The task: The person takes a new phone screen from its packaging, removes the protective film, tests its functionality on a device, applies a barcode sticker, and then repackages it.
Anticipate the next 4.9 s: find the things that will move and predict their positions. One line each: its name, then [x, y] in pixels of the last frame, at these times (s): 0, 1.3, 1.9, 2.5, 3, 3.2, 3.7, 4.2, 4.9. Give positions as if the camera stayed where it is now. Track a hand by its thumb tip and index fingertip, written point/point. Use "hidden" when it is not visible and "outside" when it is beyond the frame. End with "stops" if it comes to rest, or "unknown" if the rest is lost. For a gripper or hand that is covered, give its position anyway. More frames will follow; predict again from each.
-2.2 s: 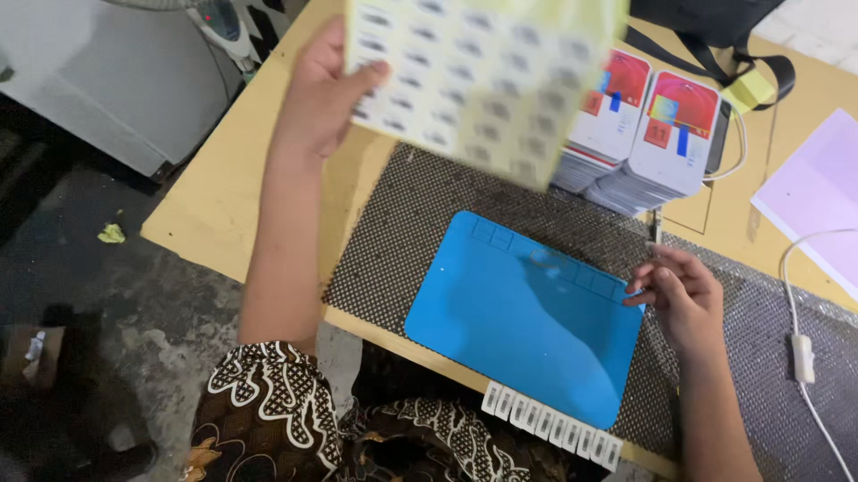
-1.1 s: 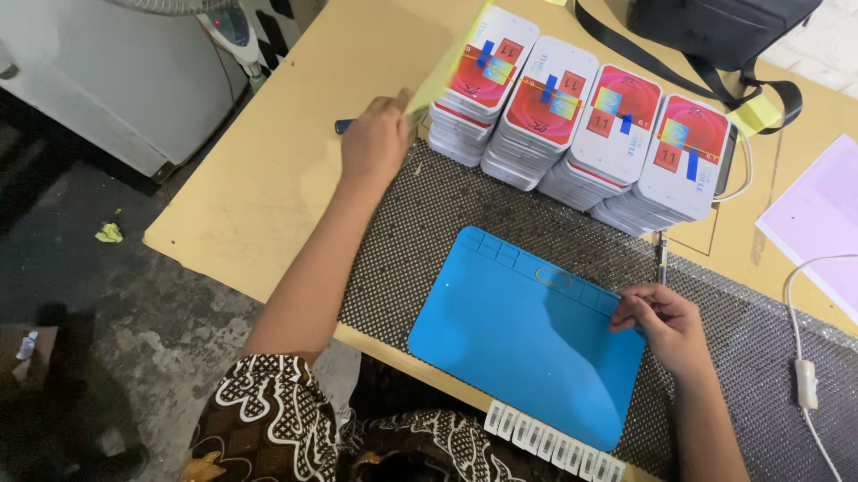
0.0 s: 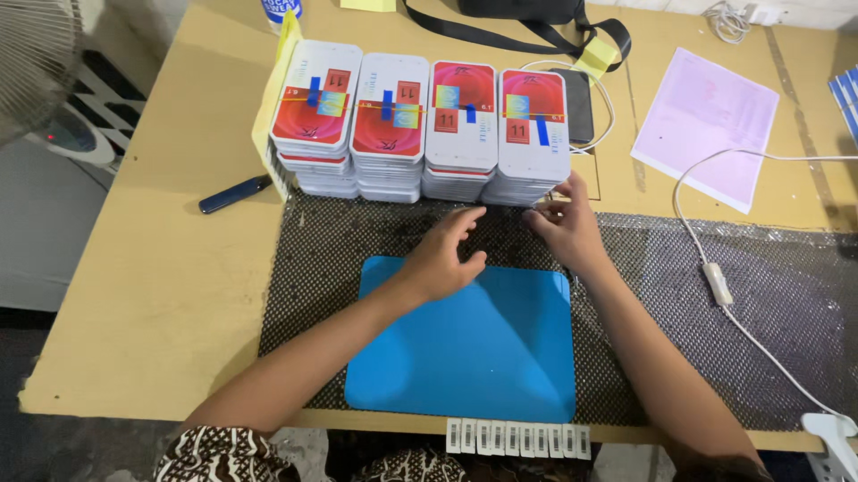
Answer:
stack of red and white screen boxes: [530, 141] [544, 146] [547, 143] [621, 172] [496, 277] [387, 273] [178, 294] [176, 291] [196, 285]
red and white box lid with blue tape: [534, 125] [547, 131] [549, 131] [633, 155] [512, 262] [396, 267] [169, 283] [161, 285] [182, 278]
yellow rubber band: [534, 116] [545, 122] [547, 122] [533, 175] [513, 249] [398, 256] [172, 272] [162, 274] [183, 268]
left hand: [480, 266]/[484, 222] [506, 250]/[510, 219] [535, 146]/[526, 140] [604, 218]/[582, 197] [431, 381]/[449, 294] [321, 376]/[303, 287] [118, 323]/[159, 285] [120, 323]/[133, 286] [144, 309]/[162, 288]
right hand: [528, 222]/[568, 176] [555, 220]/[551, 199] [596, 124]/[539, 133] [660, 184]/[630, 157] [539, 314]/[506, 264] [431, 307]/[404, 281] [162, 311]/[205, 260] [258, 349]/[251, 283] [199, 304]/[223, 272]

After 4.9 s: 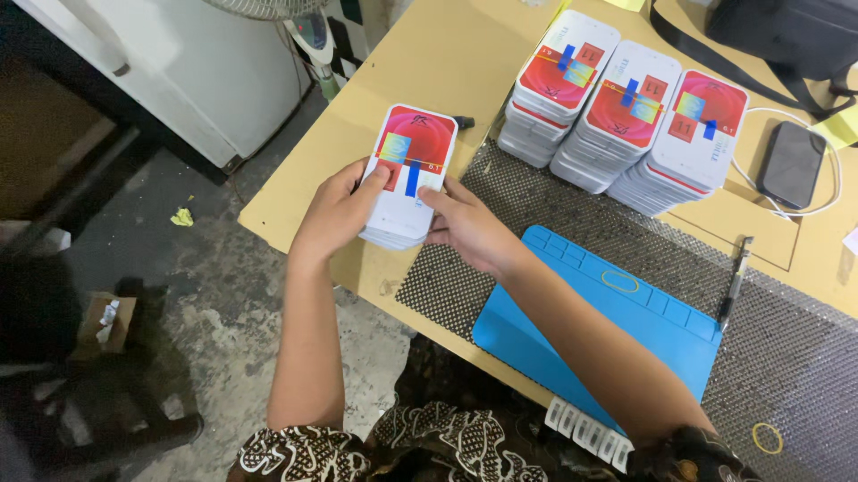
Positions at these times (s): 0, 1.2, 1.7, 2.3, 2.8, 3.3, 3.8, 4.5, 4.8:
stack of red and white screen boxes: [406, 181] [404, 178] [413, 187] [460, 201] [443, 202] [452, 208] stops
red and white box lid with blue tape: [406, 170] [420, 158] [416, 164] [476, 183] [452, 185] [451, 188] [483, 264] [569, 307] [563, 303]
white screen box tray: hidden hidden hidden hidden hidden hidden [483, 268] [568, 309] [562, 305]
yellow rubber band: [409, 162] [424, 147] [421, 154] [478, 175] [458, 177] [471, 172] [639, 164] [767, 235] [767, 235]
yellow rubber band: [619, 281] [619, 281] [619, 281] [619, 281] [619, 281] [619, 281] [619, 281] [619, 281] [646, 272]
left hand: [391, 178]/[393, 170] [368, 168]/[383, 150] [388, 177]/[397, 152] [448, 187]/[463, 182] [392, 186]/[384, 155] [482, 255]/[442, 202] [474, 342]/[464, 293] [547, 367]/[549, 330] [541, 359]/[545, 324]
right hand: [418, 195]/[425, 180] [448, 161]/[420, 170] [413, 203]/[414, 177] [459, 226]/[493, 189] [489, 213]/[496, 199] [483, 198]/[484, 174] [637, 185]/[656, 185] [661, 316]/[662, 296] [644, 305]/[648, 296]

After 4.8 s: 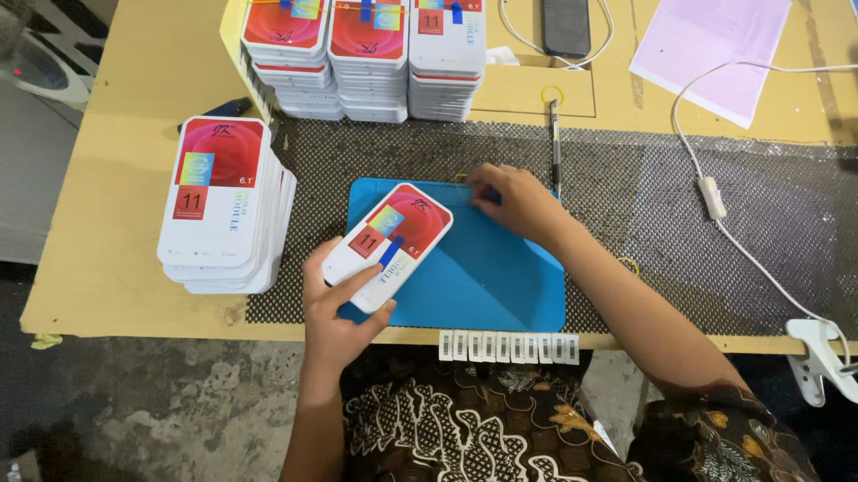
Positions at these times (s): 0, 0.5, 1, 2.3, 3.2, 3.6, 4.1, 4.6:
red and white box lid with blue tape: [387, 246] [397, 249] [436, 240] [434, 240] [433, 242] [429, 237] [472, 250] [463, 261]
white screen box tray: [387, 249] [397, 252] [435, 242] [434, 243] [434, 245] [429, 240] [472, 253] [463, 263]
yellow rubber band: [465, 178] [553, 160] [553, 160] [554, 138] [545, 99] stops
yellow rubber band: [626, 268] [626, 268] [621, 274] [556, 143] [554, 84] stops
left hand: [393, 308]/[378, 275] [397, 304]/[388, 273] [429, 299]/[427, 268] [431, 306]/[427, 269] [433, 308]/[428, 270] [437, 304]/[427, 266] [471, 323]/[473, 312] [454, 325]/[451, 280]
right hand: [477, 209]/[476, 199] [593, 169]/[604, 161] [635, 286]/[631, 281] [554, 151]/[556, 139] [551, 120]/[550, 117] [527, 227]/[521, 221] [508, 298]/[519, 248] [487, 315]/[497, 272]

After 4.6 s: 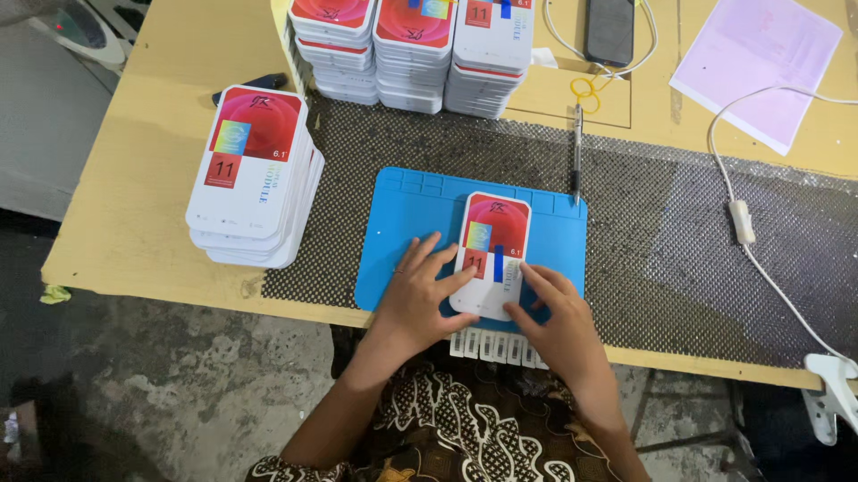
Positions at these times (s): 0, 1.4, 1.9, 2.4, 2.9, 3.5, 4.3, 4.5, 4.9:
red and white box lid with blue tape: [491, 256] [495, 263] [501, 266] [551, 258] [565, 277] [559, 272] [551, 268] [552, 272] [557, 273]
left hand: [475, 320]/[477, 274] [484, 337]/[483, 264] [482, 334]/[483, 248] [472, 320]/[472, 248] [469, 323]/[476, 258] [482, 323]/[476, 263] [475, 327]/[470, 259] [477, 324]/[470, 258] [482, 325]/[474, 258]
right hand: [510, 313]/[524, 271] [470, 207]/[482, 201] [482, 201]/[483, 206] [566, 182]/[556, 185] [583, 260]/[590, 227] [586, 278]/[594, 256] [590, 273]/[596, 262] [587, 277]/[594, 272] [557, 251]/[549, 236]

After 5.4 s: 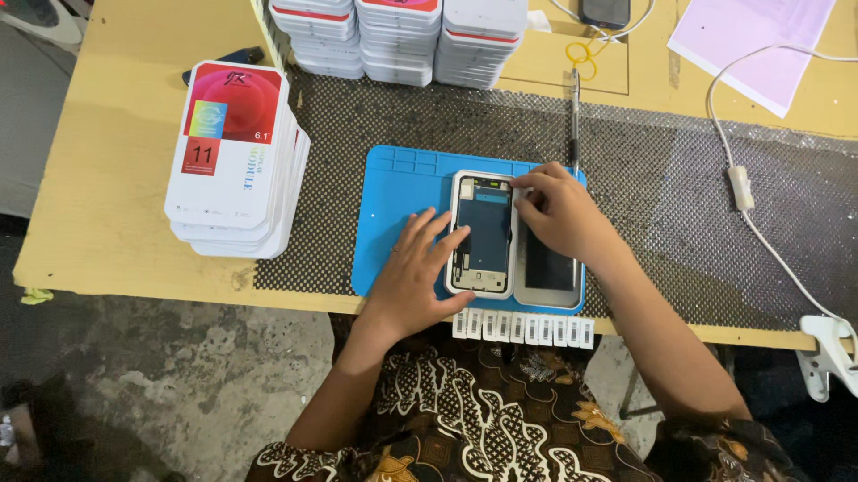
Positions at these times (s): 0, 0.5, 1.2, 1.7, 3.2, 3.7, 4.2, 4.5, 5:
phone replacement screen: [481, 234] [486, 233] [491, 236] [552, 218] [515, 216] [518, 218] [519, 206] [524, 198] [526, 193]
left hand: [476, 303]/[470, 236] [479, 300]/[467, 228] [477, 305]/[452, 224] [509, 293]/[507, 210] [493, 258]/[487, 234] [495, 263]/[489, 236] [507, 248]/[490, 210] [485, 240]/[473, 191] [475, 237]/[464, 192]
right hand: [523, 212]/[517, 193] [522, 179]/[517, 182] [523, 213]/[518, 185] [588, 182]/[584, 147] [515, 264]/[510, 214] [520, 267]/[513, 217] [519, 258]/[518, 213] [523, 247]/[525, 202] [522, 241]/[524, 195]

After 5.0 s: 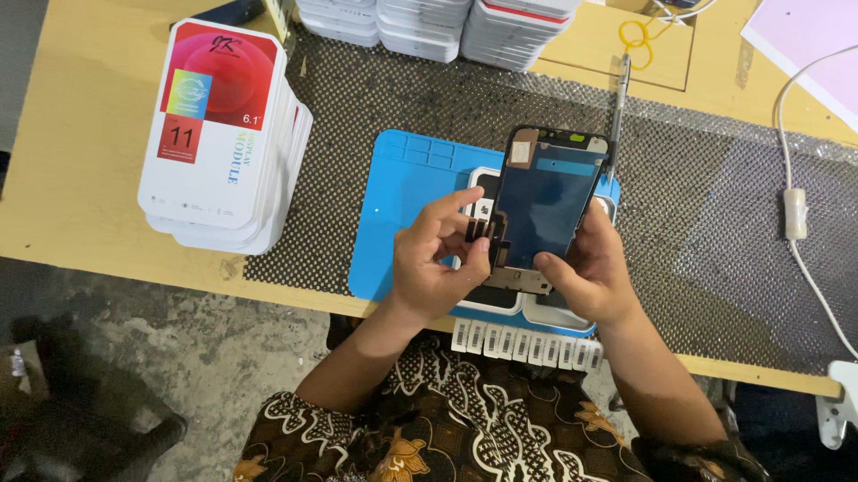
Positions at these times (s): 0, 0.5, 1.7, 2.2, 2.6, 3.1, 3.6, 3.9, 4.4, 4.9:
left hand: [482, 250]/[476, 199] [488, 244]/[493, 201] [499, 250]/[493, 193] [493, 252]/[501, 204] [487, 252]/[500, 205] [503, 257]/[497, 203] [504, 251]/[497, 201] [501, 250]/[496, 200] stops
right hand: [536, 262]/[545, 210] [534, 243]/[558, 196] [528, 246]/[565, 190] [524, 238]/[571, 191] [521, 239]/[570, 189] [526, 240]/[566, 195] [524, 240]/[566, 198] [524, 238]/[565, 200] [532, 237]/[561, 204] [534, 237]/[562, 204]

